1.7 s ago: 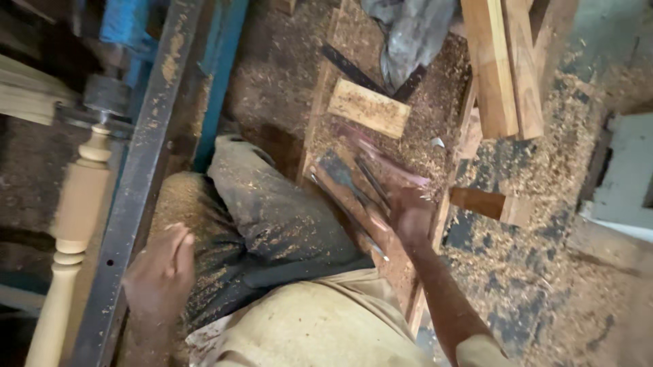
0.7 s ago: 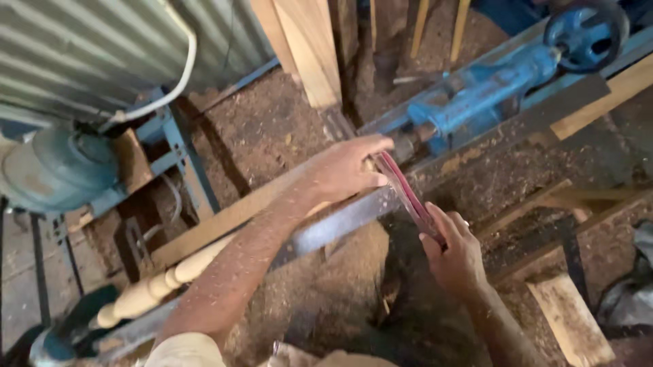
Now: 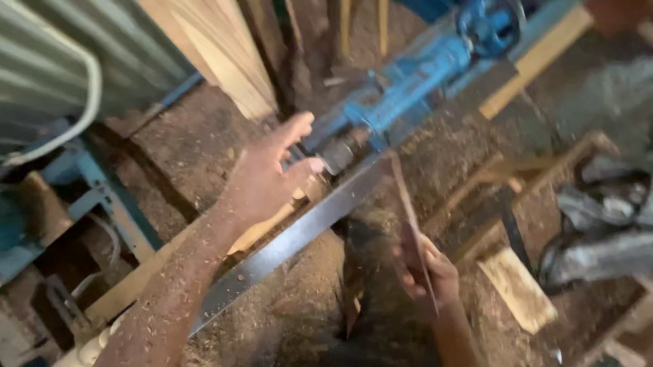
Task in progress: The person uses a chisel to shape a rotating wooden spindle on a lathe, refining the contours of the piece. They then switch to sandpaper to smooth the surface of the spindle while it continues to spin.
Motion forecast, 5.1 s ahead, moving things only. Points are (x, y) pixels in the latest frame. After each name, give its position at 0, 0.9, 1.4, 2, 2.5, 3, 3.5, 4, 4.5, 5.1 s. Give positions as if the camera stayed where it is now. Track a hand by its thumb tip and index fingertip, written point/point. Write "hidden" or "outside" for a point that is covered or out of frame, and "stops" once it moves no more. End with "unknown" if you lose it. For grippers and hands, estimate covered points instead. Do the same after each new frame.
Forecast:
red sandpaper strip: (410, 229) (418, 233) (385, 213) (342, 214) (323, 217) (322, 242) (307, 214) (311, 209) (309, 212) (294, 213)
left hand: (318, 161)/(304, 108) (338, 174)/(327, 129) (340, 167)/(331, 124) (321, 210)/(326, 193) (300, 196)/(309, 172) (294, 194)/(297, 189) (296, 194)/(296, 190) (301, 195)/(300, 189) (292, 194)/(294, 192) (280, 203)/(276, 205)
right hand: (425, 242)/(400, 223) (430, 244)/(406, 223) (403, 239)/(391, 239) (343, 221)/(340, 201) (320, 212)/(328, 193) (298, 209)/(304, 211) (297, 212)/(300, 209) (303, 210)/(313, 211) (304, 217)/(303, 204) (302, 220)/(295, 211)

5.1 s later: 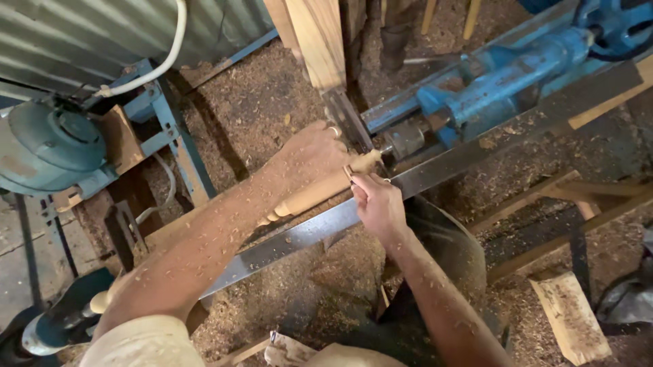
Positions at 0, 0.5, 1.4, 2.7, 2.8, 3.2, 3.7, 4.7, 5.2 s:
red sandpaper strip: (352, 177) (368, 177) (380, 213) (384, 221) (385, 217) (362, 178) (396, 209) (359, 175) (352, 185)
left hand: (340, 165)/(335, 166) (350, 164)/(359, 150) (352, 165)/(365, 150) (358, 170)/(361, 153) (360, 167)/(362, 151) (354, 163)/(354, 152) (379, 150)/(381, 137) (348, 160)/(344, 159) (342, 175)/(339, 172)
right hand: (359, 187)/(354, 176) (360, 176)/(371, 175) (366, 178)/(372, 181) (366, 180)/(375, 179) (366, 175)/(373, 179) (356, 180)/(368, 184) (383, 167)/(392, 164) (369, 187)/(370, 171) (355, 196)/(346, 170)

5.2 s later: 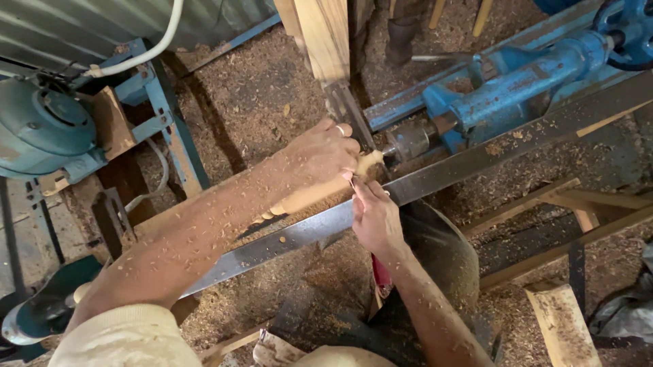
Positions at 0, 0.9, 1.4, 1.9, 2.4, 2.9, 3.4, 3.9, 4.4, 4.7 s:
red sandpaper strip: (355, 186) (382, 256) (383, 226) (373, 228) (365, 175) (350, 179) (377, 219) (375, 223) (374, 217) (371, 210)
left hand: (346, 176)/(343, 172) (342, 178)/(347, 173) (345, 156)/(347, 151) (354, 152)/(353, 148) (350, 158)/(355, 154) (331, 170)/(339, 168) (341, 160)/(355, 159) (351, 155)/(356, 147) (359, 155)/(363, 145) (354, 159)/(357, 148)
right hand: (357, 197)/(350, 170) (363, 197)/(350, 175) (361, 173)/(370, 190) (355, 170)/(369, 185) (366, 177)/(374, 181) (354, 198)/(347, 177) (366, 181)/(362, 168) (359, 171)/(366, 172) (364, 168)/(370, 178) (359, 172)/(370, 177)

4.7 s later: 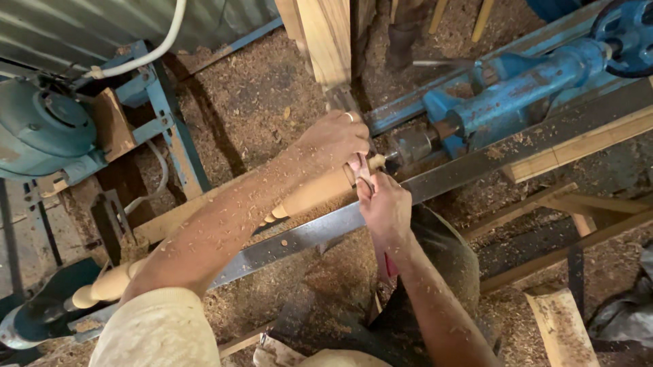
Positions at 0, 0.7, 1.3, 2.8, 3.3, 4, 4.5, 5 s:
red sandpaper strip: (371, 219) (378, 226) (385, 234) (380, 227) (381, 230) (365, 181) (382, 249) (380, 247)
left hand: (354, 168)/(357, 158) (355, 166)/(360, 153) (367, 166)/(365, 149) (375, 158)/(376, 142) (368, 159)/(370, 145) (353, 172)/(362, 166) stops
right hand: (360, 181)/(371, 186) (366, 180)/(373, 183) (373, 170)/(381, 182) (376, 168)/(387, 176) (370, 167)/(381, 177) (369, 187)/(364, 169) (368, 187)/(362, 173) (375, 179)/(369, 166)

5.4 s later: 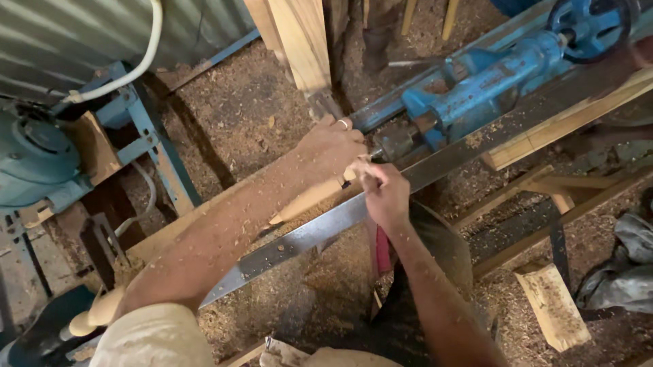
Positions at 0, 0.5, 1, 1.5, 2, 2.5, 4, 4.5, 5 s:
red sandpaper strip: (377, 232) (375, 214) (379, 208) (376, 223) (373, 225) (383, 164) (367, 154) (368, 149) (367, 160)
left hand: (349, 164)/(357, 160) (365, 156)/(363, 144) (361, 149)/(359, 146) (355, 148)/(357, 142) (355, 140)/(356, 134) (376, 139)/(373, 137) (356, 159)/(356, 156) (366, 121)/(361, 127) (367, 145)/(361, 151)
right hand: (365, 176)/(357, 164) (371, 156)/(375, 162) (366, 155)/(372, 160) (363, 154)/(370, 161) (364, 158)/(372, 161) (378, 162)/(384, 158) (371, 173)/(370, 149) (387, 172)/(384, 154) (378, 172)/(375, 156)

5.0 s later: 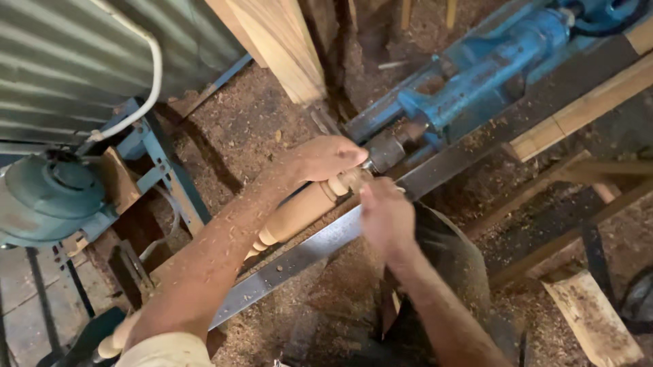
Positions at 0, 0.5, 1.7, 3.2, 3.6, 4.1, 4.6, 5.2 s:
red sandpaper strip: (357, 180) (385, 232) (367, 179) (387, 235) (383, 236) (364, 174) (413, 245) (360, 169)
left hand: (356, 164)/(352, 170) (356, 170)/(355, 158) (349, 162)/(354, 159) (358, 163)/(358, 155) (358, 161)/(357, 155) (361, 172)/(365, 168) (358, 165)/(356, 168) (367, 149)/(352, 157)
right hand: (367, 193)/(363, 177) (361, 179)/(372, 182) (361, 182)/(368, 183) (365, 180)/(375, 183) (366, 180)/(374, 181) (367, 202)/(359, 178) (361, 201)/(362, 174) (368, 189)/(362, 169)

